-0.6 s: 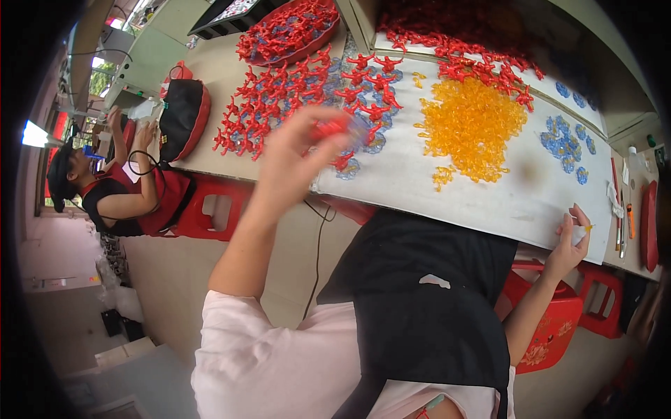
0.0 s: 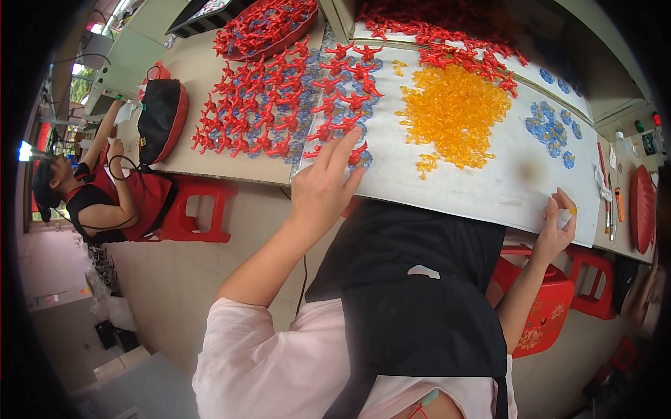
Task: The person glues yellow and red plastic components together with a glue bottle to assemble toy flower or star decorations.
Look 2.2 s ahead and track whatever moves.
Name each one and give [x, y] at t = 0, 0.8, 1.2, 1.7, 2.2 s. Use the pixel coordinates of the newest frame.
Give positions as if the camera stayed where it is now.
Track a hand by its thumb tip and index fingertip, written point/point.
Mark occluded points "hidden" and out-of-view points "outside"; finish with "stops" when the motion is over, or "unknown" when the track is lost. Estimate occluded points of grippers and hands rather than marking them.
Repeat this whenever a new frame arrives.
small glue bottle with yellow tip: [564, 217] [559, 213] [548, 141] [571, 189] [556, 251]
left hand: [359, 170]/[359, 138] [439, 187]/[455, 152] [482, 161]/[488, 120] [507, 85]/[512, 76] [513, 146]/[509, 119]
right hand: [553, 199]/[558, 191] [547, 199]/[554, 190] [543, 140]/[540, 125] [559, 176]/[560, 163] [546, 253]/[564, 233]

